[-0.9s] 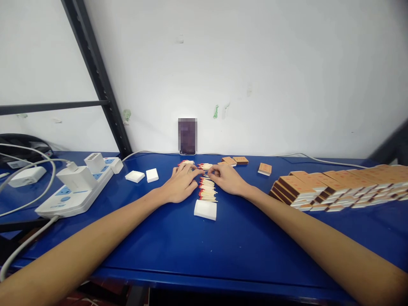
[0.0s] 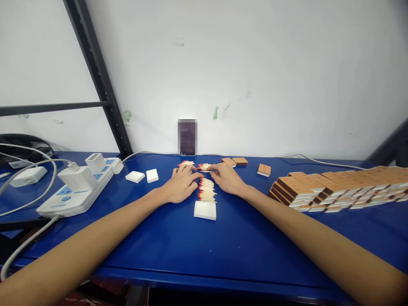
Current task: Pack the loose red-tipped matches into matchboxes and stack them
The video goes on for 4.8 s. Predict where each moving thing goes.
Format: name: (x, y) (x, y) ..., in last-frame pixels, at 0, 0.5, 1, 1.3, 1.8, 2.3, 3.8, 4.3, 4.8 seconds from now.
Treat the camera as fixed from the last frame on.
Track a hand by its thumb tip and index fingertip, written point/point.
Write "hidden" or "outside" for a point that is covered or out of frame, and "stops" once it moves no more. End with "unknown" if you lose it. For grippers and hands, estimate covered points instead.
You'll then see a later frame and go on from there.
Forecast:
left hand: (195, 182)/(204, 178) (194, 180)/(203, 171) (197, 181)/(204, 180) (199, 184)/(206, 178) (205, 196)/(213, 181) (207, 201)/(214, 187) (205, 194)/(209, 193) stops
right hand: (212, 172)/(206, 171) (209, 176)/(211, 181) (207, 181)/(206, 181) (207, 200)/(199, 177) (207, 209)/(198, 176) (208, 196)/(200, 182) (215, 202)/(210, 192) (212, 213)/(208, 205) (207, 193)/(208, 191)

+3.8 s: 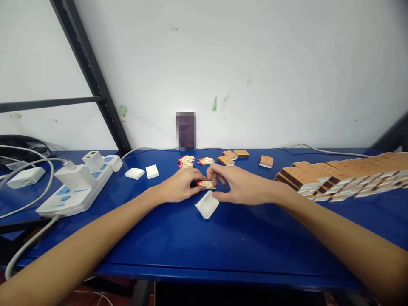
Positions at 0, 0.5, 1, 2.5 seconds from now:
bunch of red-tipped matches: (206, 184) (204, 183) (207, 183) (213, 199)
left hand: (206, 188)/(210, 187) (206, 187)/(209, 187) (207, 186)/(209, 186) (209, 203)/(216, 194)
right hand: (217, 196)/(211, 186) (214, 207)/(210, 199) (209, 187)/(209, 185) (220, 205)/(223, 207)

